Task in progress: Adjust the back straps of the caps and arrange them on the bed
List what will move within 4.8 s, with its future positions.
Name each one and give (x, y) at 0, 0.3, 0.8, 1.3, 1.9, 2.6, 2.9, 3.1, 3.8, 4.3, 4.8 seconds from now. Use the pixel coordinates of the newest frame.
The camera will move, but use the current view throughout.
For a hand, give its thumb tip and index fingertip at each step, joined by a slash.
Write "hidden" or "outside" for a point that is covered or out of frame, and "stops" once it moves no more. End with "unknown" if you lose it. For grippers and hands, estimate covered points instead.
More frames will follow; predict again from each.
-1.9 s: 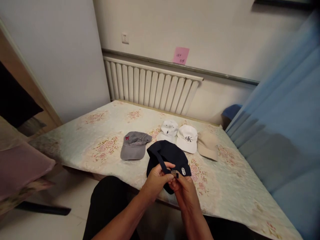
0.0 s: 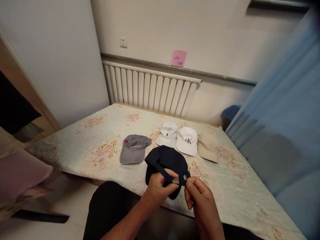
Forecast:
left hand: (178, 184)/(178, 178) (178, 184)/(176, 177) (177, 182)/(175, 175) (175, 187)/(175, 178) (153, 164)/(157, 159) (151, 167)/(156, 162) (150, 166)/(157, 162) (151, 166)/(160, 163) (155, 167)/(163, 165) (154, 167)/(161, 165) (163, 175)/(166, 168)
right hand: (187, 180)/(186, 190) (190, 182)/(189, 194) (185, 187)/(181, 197) (183, 179)/(179, 177) (186, 179)/(184, 173) (195, 177)/(194, 170) (195, 179)/(193, 170) (190, 180)/(190, 171) (190, 178)/(187, 174) (189, 179)/(188, 172) (190, 178)/(184, 173)

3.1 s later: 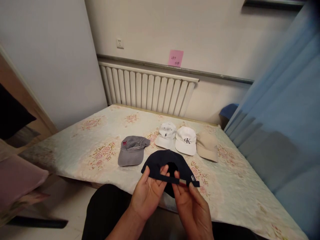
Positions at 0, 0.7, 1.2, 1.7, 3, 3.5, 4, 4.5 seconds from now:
left hand: (149, 168)/(158, 165) (153, 169)/(161, 167) (152, 169)/(159, 166) (161, 177)/(164, 169) (169, 181)/(168, 185) (169, 181)/(170, 187) (175, 188)/(171, 183) (174, 187)/(171, 184)
right hand: (189, 182)/(188, 172) (188, 179)/(186, 175) (188, 180)/(186, 174) (188, 179)/(183, 174) (177, 190)/(179, 182) (178, 185)/(177, 182) (178, 187)/(181, 177) (176, 185)/(176, 177)

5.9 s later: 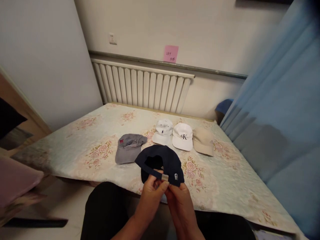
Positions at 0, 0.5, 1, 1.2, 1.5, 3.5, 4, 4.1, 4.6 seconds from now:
navy baseball cap: (160, 163) (160, 163) (160, 163) (158, 162) (157, 162) (182, 169) (172, 178) (173, 178) (174, 180)
left hand: (168, 181)/(166, 173) (168, 178)/(167, 174) (165, 175)/(164, 175) (164, 173)/(163, 175) (166, 174)/(163, 181) (171, 187)/(170, 193) (167, 183)/(169, 178) (166, 183)/(167, 181) (168, 181)/(167, 182)
right hand: (166, 181)/(165, 174) (164, 180)/(162, 174) (165, 180)/(165, 179) (165, 182)/(166, 180) (171, 176)/(169, 179) (175, 171)/(179, 177) (169, 183)/(171, 189) (169, 183)/(171, 188) (170, 182)/(171, 184)

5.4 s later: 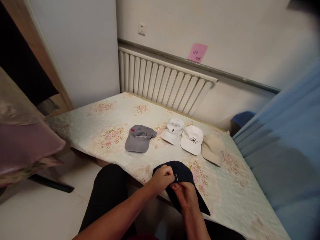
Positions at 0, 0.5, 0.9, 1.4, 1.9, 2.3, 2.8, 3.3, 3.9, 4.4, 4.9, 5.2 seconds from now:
navy baseball cap: (181, 179) (180, 180) (179, 180) (180, 180) (180, 179) (181, 179) (180, 178) (178, 165) (186, 165) stops
left hand: (173, 178)/(172, 180) (173, 180)/(171, 180) (171, 182)/(171, 179) (172, 179)/(169, 178) (171, 188)/(173, 194) (161, 169)/(166, 173) (158, 166)/(167, 169) (154, 156)/(159, 152) (167, 158)/(175, 157) (166, 157)/(174, 156) (169, 157)/(177, 157) (169, 157)/(175, 157)
right hand: (177, 181)/(179, 181) (174, 184)/(174, 182) (175, 183)/(175, 181) (174, 182)/(175, 180) (180, 181)/(183, 182) (182, 180)/(184, 182) (186, 174)/(186, 171) (196, 174)/(202, 166) (204, 175)/(197, 165) (203, 174)/(198, 166) (208, 173)/(204, 164) (210, 173)/(205, 164)

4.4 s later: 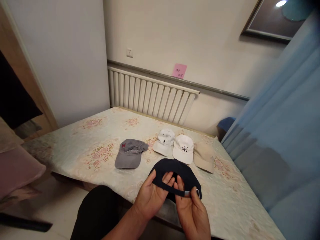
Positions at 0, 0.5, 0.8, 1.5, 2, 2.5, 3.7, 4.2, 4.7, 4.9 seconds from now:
navy baseball cap: (175, 177) (174, 177) (174, 178) (173, 177) (174, 177) (168, 168) (158, 158) (153, 158) stops
left hand: (157, 172)/(165, 169) (159, 171)/(167, 170) (159, 171)/(166, 170) (159, 172)/(166, 171) (159, 172)/(164, 170) (154, 162)/(161, 161) (141, 153)/(149, 151) (147, 160)/(152, 155) unknown
right hand: (193, 185)/(187, 177) (197, 183)/(192, 174) (198, 182)/(193, 174) (193, 183)/(190, 175) (197, 181)/(192, 173) (184, 167)/(180, 162) (173, 156)/(170, 151) (154, 164)/(161, 163) (160, 160)/(162, 160) (158, 161)/(160, 160)

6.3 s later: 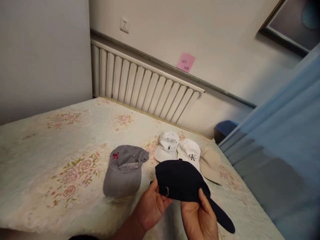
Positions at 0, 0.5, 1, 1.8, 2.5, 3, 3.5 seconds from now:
navy baseball cap: (183, 184) (185, 188) (189, 192) (185, 195) (186, 199) (188, 196) (184, 203)
left hand: (159, 179)/(165, 176) (169, 195)/(177, 184) (168, 191)/(172, 178) (170, 192)/(172, 191) (163, 182)/(165, 179) (160, 181)/(163, 178) (161, 179)/(167, 175)
right hand: (202, 186)/(197, 173) (196, 186)/(188, 175) (184, 197)/(187, 190) (177, 199)/(184, 190) unknown

